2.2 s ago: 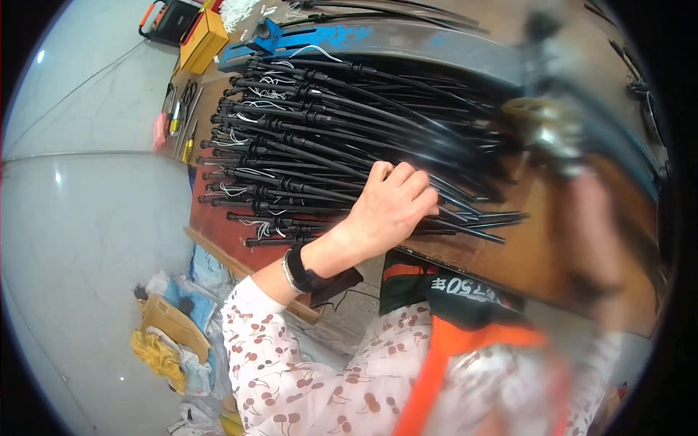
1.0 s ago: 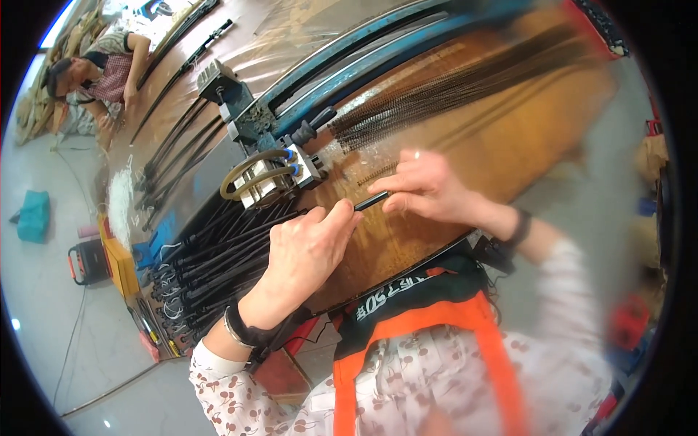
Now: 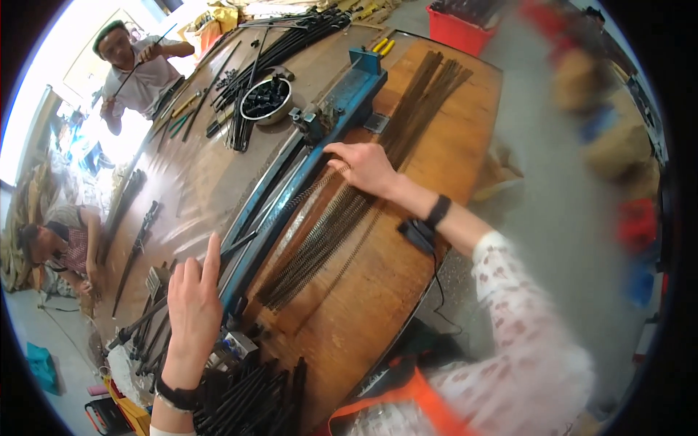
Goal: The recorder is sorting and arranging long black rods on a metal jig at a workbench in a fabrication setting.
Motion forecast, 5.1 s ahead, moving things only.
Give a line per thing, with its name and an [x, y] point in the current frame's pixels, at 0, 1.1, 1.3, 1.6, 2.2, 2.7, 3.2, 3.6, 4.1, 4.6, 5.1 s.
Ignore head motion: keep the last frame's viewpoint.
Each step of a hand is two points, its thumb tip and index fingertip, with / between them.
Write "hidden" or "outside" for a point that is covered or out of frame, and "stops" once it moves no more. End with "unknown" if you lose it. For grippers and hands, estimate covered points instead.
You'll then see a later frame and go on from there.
black rod with cord loop: [180, 292] [126, 387] [136, 405] [169, 429] [173, 338] [181, 351] [179, 349] [187, 347] hidden hidden hidden
black rod with cord loop: hidden hidden hidden hidden hidden hidden hidden hidden hidden [299, 411] [245, 364]
long thin coil spring: [322, 180] [167, 217] [137, 183] [115, 257] hidden hidden hidden hidden hidden hidden hidden
metal sliding jig carriage: [314, 120] [314, 120] [314, 120] [314, 120] [324, 105] [334, 103] [342, 84] stops
black valve lever: [238, 308] [238, 308] [238, 308] [238, 308] [238, 308] [238, 308] [238, 308] [256, 277] hidden hidden hidden
left hand: [210, 277]/[221, 236] [127, 374]/[113, 358] [130, 393]/[112, 375] [164, 416]/[146, 402] [199, 291]/[199, 280] [215, 286]/[213, 290] [203, 298]/[201, 306] [206, 289]/[204, 297] [279, 370]/[260, 373] [317, 371]/[307, 366] [267, 343]/[262, 314]
right hand: [317, 186]/[305, 156] [275, 216]/[263, 213] [201, 274]/[197, 270] [199, 291]/[199, 287] [324, 106]/[322, 104] [333, 107]/[329, 105] [313, 239]/[294, 230] [298, 243]/[285, 241] [349, 286]/[338, 285] [331, 334]/[320, 320] [336, 251]/[313, 227]

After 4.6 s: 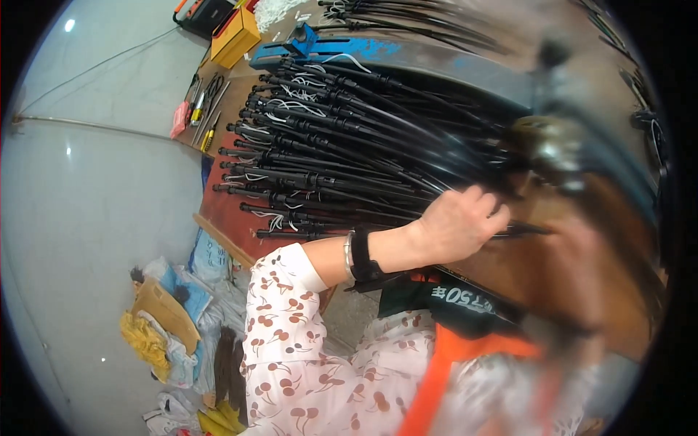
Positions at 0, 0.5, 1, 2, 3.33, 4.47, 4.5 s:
black rod with cord loop: [420, 207] [535, 156] [596, 99] outside [429, 35] [445, 19] [444, 24]
long thin coil spring: hidden [616, 233] [651, 230] hidden hidden hidden hidden
left hand: [490, 225]/[497, 214] [545, 176]/[575, 172] [598, 117]/[619, 121] outside [531, 77]/[522, 75] [477, 40]/[475, 35] [473, 46]/[472, 41]
right hand: [549, 244]/[552, 226] [589, 228]/[615, 211] [626, 208]/[659, 183] [567, 75]/[564, 71] [657, 207]/[659, 199] [548, 216]/[564, 198] [552, 217]/[563, 203]

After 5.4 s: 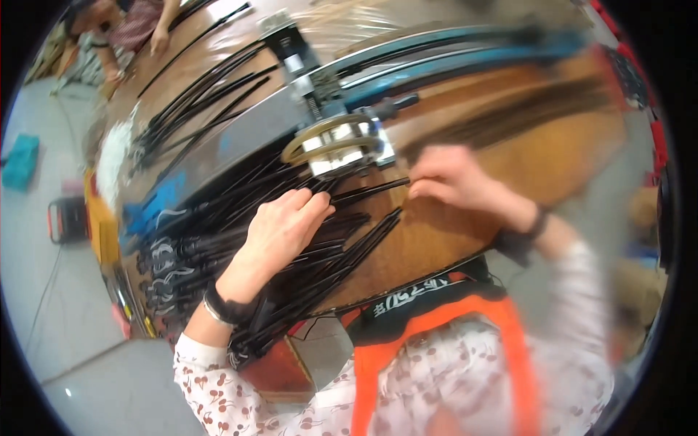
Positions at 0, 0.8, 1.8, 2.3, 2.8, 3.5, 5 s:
black rod with cord loop: [289, 216] [296, 96] [126, 139] [135, 228] [197, 155] [200, 153] [193, 113]
long thin coil spring: [491, 153] [529, 90] [339, 2] [191, 6] hidden hidden hidden
metal sliding jig carriage: [523, 38] [523, 38] [523, 38] [523, 38] [507, 31] [508, 36] hidden
left hand: [329, 214]/[320, 208] [388, 84]/[406, 62] [131, 112]/[128, 87] [123, 228]/[116, 211] [230, 129]/[228, 120] [279, 103]/[270, 90] [298, 178]/[295, 178]
right hand: [415, 191]/[418, 182] [485, 103]/[486, 67] [469, 68]/[464, 55] [262, 90]/[267, 82] [495, 30]/[493, 28] [502, 38]/[494, 27] [437, 180]/[431, 175]

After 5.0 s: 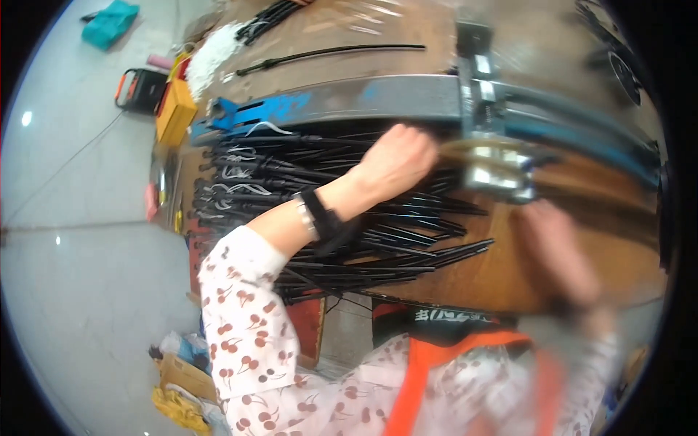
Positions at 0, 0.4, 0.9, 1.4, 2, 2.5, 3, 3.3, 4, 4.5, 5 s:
black rod with cord loop: hidden [354, 183] [430, 227] [544, 122] [520, 89] [429, 87] [228, 111] [237, 123] [322, 82] [342, 84] [353, 83]
long thin coil spring: hidden hidden [595, 263] [628, 207] [636, 210] [592, 155] outside [410, 9] hidden hidden hidden
metal sliding jig carriage: hidden [645, 156] [645, 156] [645, 156] [645, 156] [645, 156] [645, 156] [645, 156] [631, 139] [643, 152] [643, 152]
left hand: [421, 161]/[418, 160] [399, 187]/[419, 170] [454, 244]/[483, 227] [557, 144]/[576, 139] [534, 115]/[562, 111] [452, 94]/[480, 81] [242, 102]/[241, 79] [262, 105]/[263, 82] [446, 87]/[432, 84] [448, 87]/[429, 87] [441, 84]/[426, 86]
right hand: [530, 230]/[529, 223] [514, 226]/[520, 223] [529, 251]/[531, 231] [596, 194]/[617, 164] [610, 206]/[631, 175] [596, 161]/[614, 143] [465, 68]/[464, 59] [444, 89]/[447, 85] [626, 137]/[628, 136] [597, 162]/[597, 142] [547, 170]/[548, 158]

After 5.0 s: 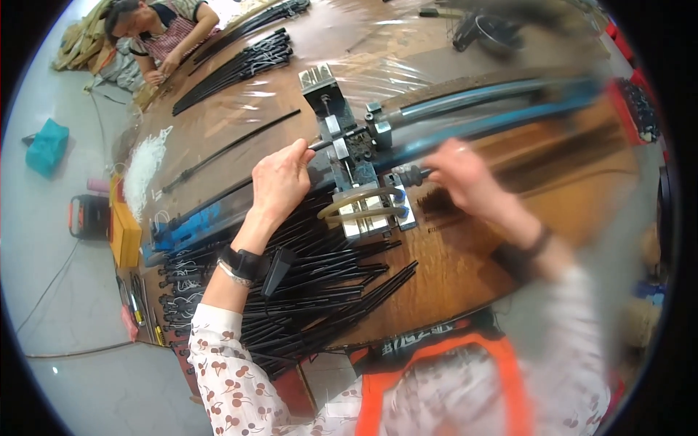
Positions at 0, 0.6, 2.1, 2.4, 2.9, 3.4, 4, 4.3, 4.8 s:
black rod with cord loop: [240, 185] [228, 171] [241, 162] stops
black rod with cord loop: hidden hidden [310, 253] [358, 158] [305, 183] [142, 233] [159, 247] [220, 193] [235, 189]
long thin coil spring: hidden hidden [500, 189] [525, 151] [487, 164] [334, 5] [217, 94] hidden hidden
metal sliding jig carriage: [378, 126] [378, 126] [378, 126] [378, 126] [378, 126] [378, 126] [378, 126] [531, 85] [526, 86]
left hand: [311, 152]/[300, 160] [253, 161]/[251, 157] [344, 239]/[366, 218] [387, 162]/[411, 137] [327, 184]/[352, 162] [143, 227]/[136, 205] [173, 222]/[165, 204] [244, 187]/[248, 170] [323, 151]/[321, 149]
right hand: [437, 175]/[430, 165] [444, 233]/[436, 226] [463, 190]/[481, 161] [494, 154]/[516, 107] [465, 168]/[481, 126] [322, 122]/[320, 118] [330, 135]/[333, 129] [523, 86]/[521, 82] [522, 87]/[521, 84]

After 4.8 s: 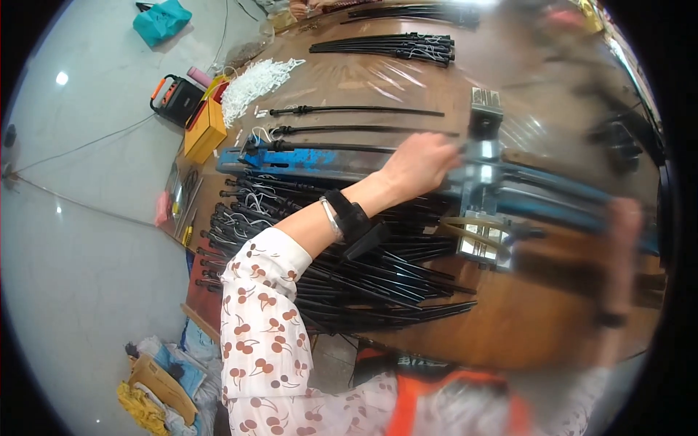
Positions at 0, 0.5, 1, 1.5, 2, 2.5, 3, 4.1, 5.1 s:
black rod with cord loop: [360, 148] [374, 147] [389, 158] [352, 133] hidden hidden hidden hidden hidden
black rod with cord loop: hidden hidden hidden hidden [273, 308] [366, 309] [430, 267] [446, 279] [550, 225]
long thin coil spring: hidden hidden hidden hidden hidden hidden hidden [588, 316] [616, 297]
black valve lever: [526, 232] [526, 232] [527, 227] hidden hidden hidden [525, 217] [525, 217] hidden
left hand: [456, 164]/[453, 161] [450, 159]/[439, 158] [450, 159]/[440, 158] [373, 142]/[374, 126] [296, 332]/[296, 317] [428, 324]/[418, 310] [472, 334]/[472, 328] [506, 300]/[501, 283] [548, 237]/[592, 237]
right hand: [618, 206]/[619, 203] [568, 256]/[570, 244] [530, 241]/[535, 228] [532, 290]/[527, 275] [523, 282]/[519, 278] [509, 312]/[506, 305] [495, 371]/[457, 352] [537, 298]/[541, 285] [598, 273]/[628, 233]

